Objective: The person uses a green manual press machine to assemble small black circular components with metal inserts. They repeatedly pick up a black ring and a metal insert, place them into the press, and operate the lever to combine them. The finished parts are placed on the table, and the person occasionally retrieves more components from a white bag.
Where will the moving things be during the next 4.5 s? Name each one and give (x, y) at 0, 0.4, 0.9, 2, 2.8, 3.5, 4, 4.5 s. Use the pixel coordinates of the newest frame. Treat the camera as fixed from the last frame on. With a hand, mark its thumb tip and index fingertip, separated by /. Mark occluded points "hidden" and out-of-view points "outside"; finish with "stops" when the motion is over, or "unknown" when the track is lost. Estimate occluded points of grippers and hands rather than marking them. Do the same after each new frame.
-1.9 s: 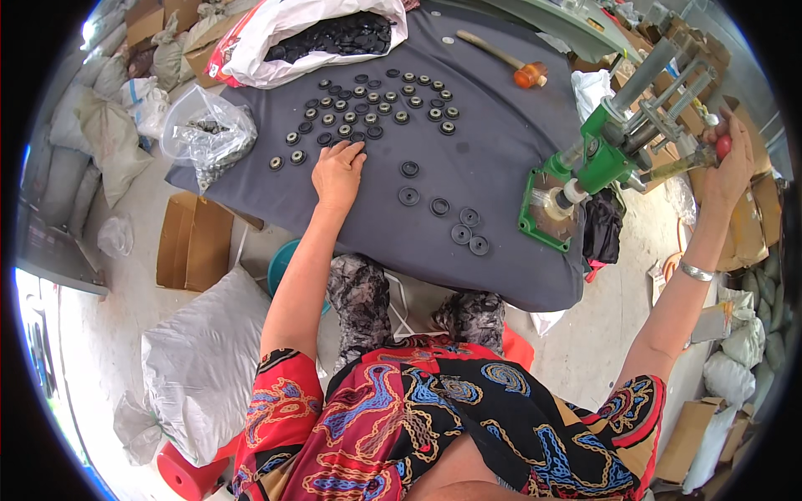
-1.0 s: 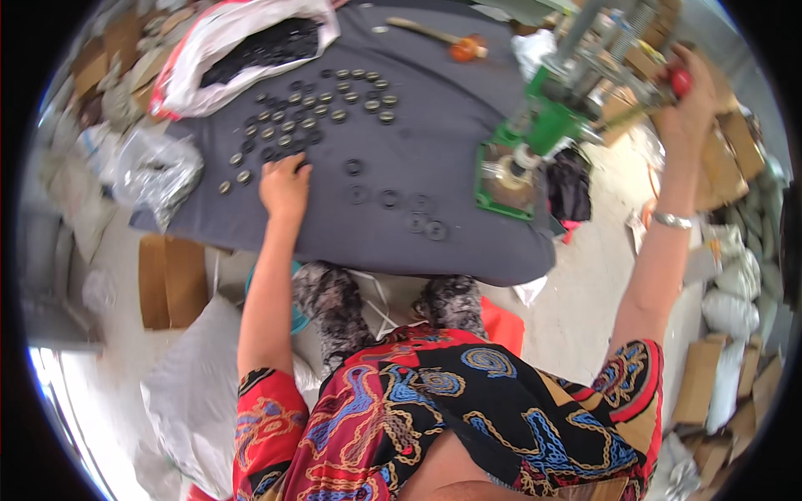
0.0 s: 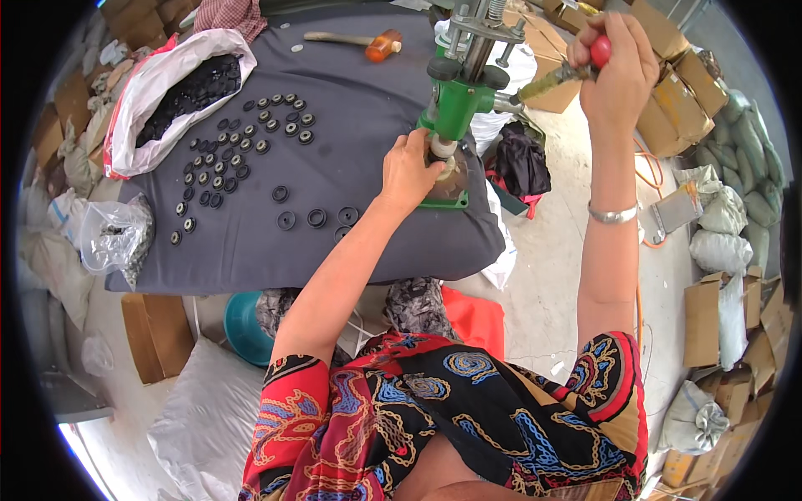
press lever with red knob: (551, 81) (526, 169) (549, 92) (560, 83) (560, 83) (553, 78) (552, 72) (556, 87)
black plastic wheel: (434, 158) (412, 158) hidden hidden hidden hidden hidden hidden
black ring: (281, 194) (281, 194) (281, 190) (206, 215) (174, 240) (173, 237) (423, 157) (433, 154)
black wheel with metal insert: (175, 237) (175, 237) (175, 237) (175, 237) (176, 242) (173, 240) (423, 159) (432, 156)
left hand: (438, 167)/(427, 133) (417, 167)/(410, 138) (287, 199)/(284, 182) (224, 214)/(216, 204) (186, 236)/(178, 226) (181, 234)/(173, 227) (424, 172)/(420, 137) (442, 167)/(429, 129)
right hand: (609, 22)/(592, 20) (530, 234)/(530, 233) (613, 34)/(596, 44) (620, 21)/(605, 26) (624, 20)/(607, 22) (603, 10)/(590, 14) outside/(592, 11) (611, 25)/(593, 34)

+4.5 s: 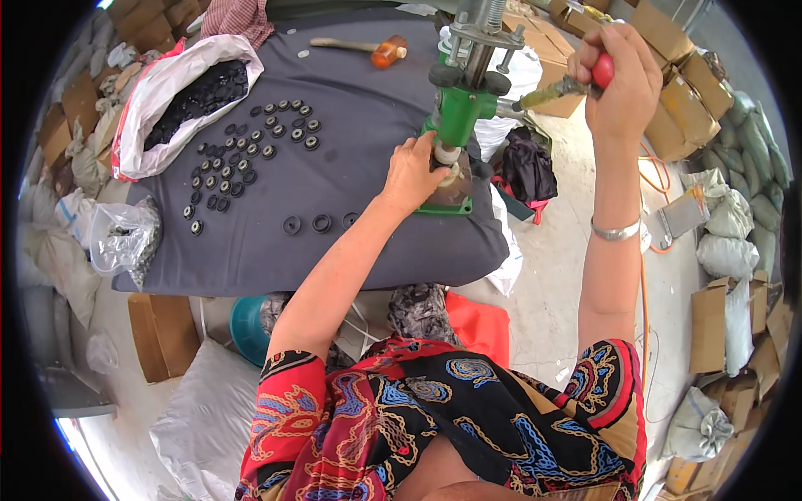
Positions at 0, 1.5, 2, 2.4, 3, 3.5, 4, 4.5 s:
press lever with red knob: (554, 91) (542, 152) (548, 123) (531, 160) (525, 163) (545, 120) (556, 85) (554, 84)
black ring: (436, 159) (436, 160) (436, 159) (434, 160) (432, 161) (262, 160) hidden hidden
black wheel with metal insert: (436, 162) (435, 162) (434, 162) (433, 162) (431, 163) (253, 168) hidden hidden
left hand: (445, 172)/(433, 135) (443, 171)/(431, 128) (444, 170)/(430, 129) (442, 172)/(429, 129) (441, 172)/(426, 126) (267, 174)/(260, 158) (231, 209)/(230, 198) (243, 218)/(240, 205)
right hand: (607, 28)/(589, 37) (585, 193)/(571, 193) (611, 108)/(594, 118) (554, 221)/(546, 221) (533, 236)/(529, 234) (625, 102)/(610, 120) (617, 18)/(600, 24) (615, 16)/(597, 24)

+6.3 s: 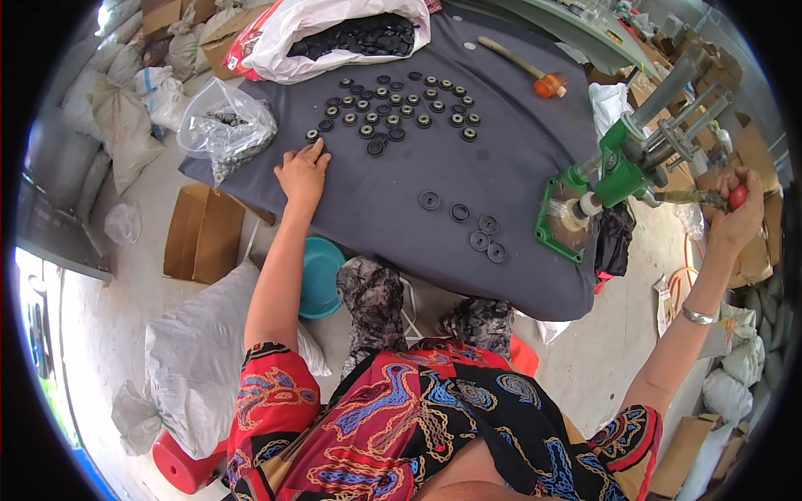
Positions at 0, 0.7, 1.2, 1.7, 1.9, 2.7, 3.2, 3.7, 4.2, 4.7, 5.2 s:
press lever with red knob: (687, 197) (689, 199) (686, 192) (691, 207) (681, 222) (680, 222) (682, 217) (681, 214) (681, 216) (690, 204) (693, 207)
black wheel with metal insert: (313, 153) (318, 152) (528, 188) (569, 203) (565, 202) (374, 143) hidden hidden hidden hidden hidden
black wheel with metal insert: (312, 135) (312, 135) (312, 135) (312, 135) (312, 135) (312, 135) (312, 135) (312, 134) (308, 134) (479, 163) (572, 208)
left hand: (326, 157)/(319, 143) (327, 156)/(322, 141) (526, 199)/(532, 163) (566, 216)/(571, 176) (571, 216)/(571, 177) (376, 155)/(370, 136) (343, 172)/(349, 157) (321, 146)/(322, 133) (319, 139)/(317, 127) (473, 177)/(477, 148) (566, 217)/(572, 181)
right hand: (749, 172)/(737, 168) (750, 173)/(739, 170) (741, 159)/(729, 158) (744, 188)/(728, 187) (722, 234)/(707, 234) (730, 238)/(716, 243) (738, 224)/(726, 227) (740, 226)/(727, 230) (741, 231)/(728, 233) (745, 186)/(732, 183) (745, 185)/(730, 183)

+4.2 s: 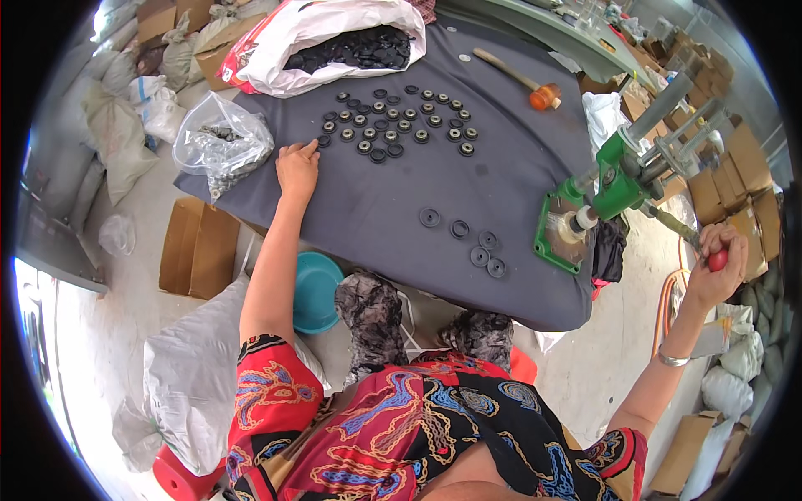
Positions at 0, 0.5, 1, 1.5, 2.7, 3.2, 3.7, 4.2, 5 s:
press lever with red knob: (677, 225) (685, 214) (688, 217) (646, 263) (681, 220) (681, 219) (680, 222) (680, 221) (688, 209)
black wheel with metal insert: (305, 148) (479, 179) (570, 220) (571, 219) hidden hidden hidden hidden hidden
black wheel with metal insert: hidden hidden hidden hidden (369, 140) (358, 159) (363, 156) (356, 154) (564, 218)
left hand: (315, 153)/(314, 140) (472, 191)/(475, 162) (562, 228)/(568, 193) (562, 232)/(569, 197) (382, 155)/(381, 145) (348, 184)/(351, 170) (360, 159)/(359, 145) (367, 166)/(367, 150) (562, 230)/(571, 190)
right hand: (736, 238)/(722, 241) (739, 194)/(726, 192) (739, 194)/(724, 193) (635, 316)/(629, 312) (737, 215)/(724, 219) (737, 212)/(724, 210) (739, 218)/(727, 220) (738, 220)/(725, 223) (739, 180)/(726, 181)

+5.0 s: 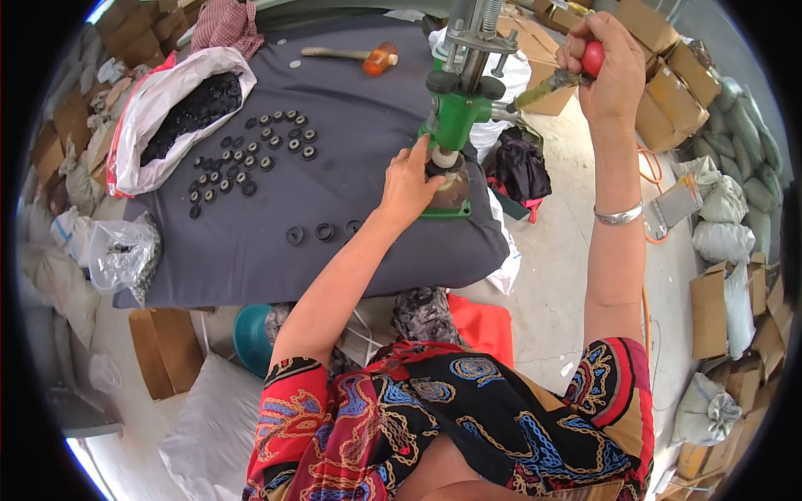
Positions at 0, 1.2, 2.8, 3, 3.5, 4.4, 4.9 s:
press lever with red knob: (545, 88) (541, 107) (546, 93) (546, 93) (541, 92) (545, 103) (524, 166)
black wheel with metal insert: (434, 167) (261, 195) hidden hidden hidden hidden hidden
black wheel with metal insert: hidden hidden (270, 162) (269, 162) (285, 162) (430, 165) (407, 173)
left hand: (437, 179)/(426, 137) (265, 202)/(260, 194) (277, 165)/(273, 154) (275, 167)/(270, 155) (298, 162)/(293, 148) (440, 175)/(426, 150) (413, 184)/(406, 145)
right hand: (597, 21)/(579, 31) (612, 63)/(597, 80) (614, 37)/(598, 49) (612, 37)/(595, 46) (602, 30)/(583, 33) (602, 53)/(582, 64) (539, 235)/(530, 234)

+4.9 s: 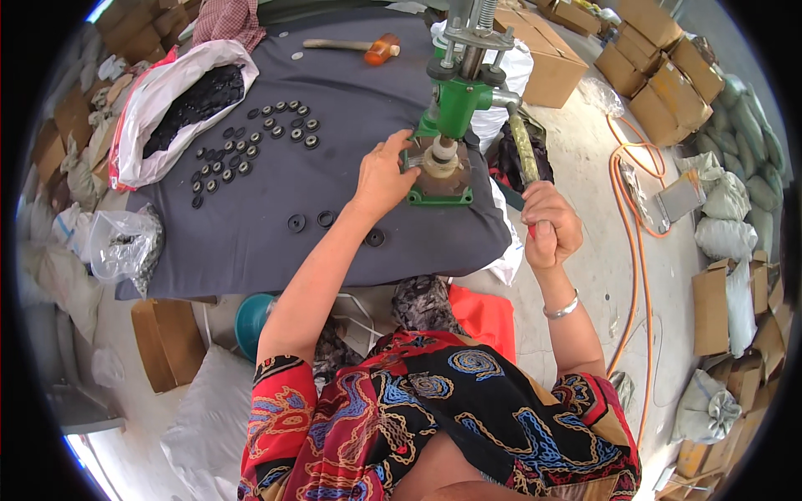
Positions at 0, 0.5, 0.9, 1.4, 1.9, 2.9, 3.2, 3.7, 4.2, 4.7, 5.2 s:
press lever with red knob: (524, 150) (539, 123) (522, 147) (537, 117) (524, 148) (541, 82) stops
black wheel with metal insert: (409, 160) (394, 164) (408, 162) (428, 153) (397, 160) hidden hidden hidden hidden hidden hidden
black ring: (326, 219) (326, 219) (326, 219) (326, 219) (326, 219) (317, 179) (282, 169) (296, 150) (306, 136) (310, 145) (430, 158)
left hand: (414, 171)/(407, 132) (397, 174)/(394, 148) (408, 171)/(408, 145) (437, 162)/(430, 131) (402, 168)/(399, 145) (324, 182)/(325, 166) (292, 172)/(288, 158) (304, 157)/(303, 144) (320, 146)/(317, 134) (316, 149)/(312, 138) (430, 168)/(428, 137)
right hand: (540, 219)/(530, 219) (593, 123)/(576, 139) (542, 205)/(534, 209) (595, 105)/(576, 119) (543, 203)/(539, 209) (594, 22)/(580, 33) unknown

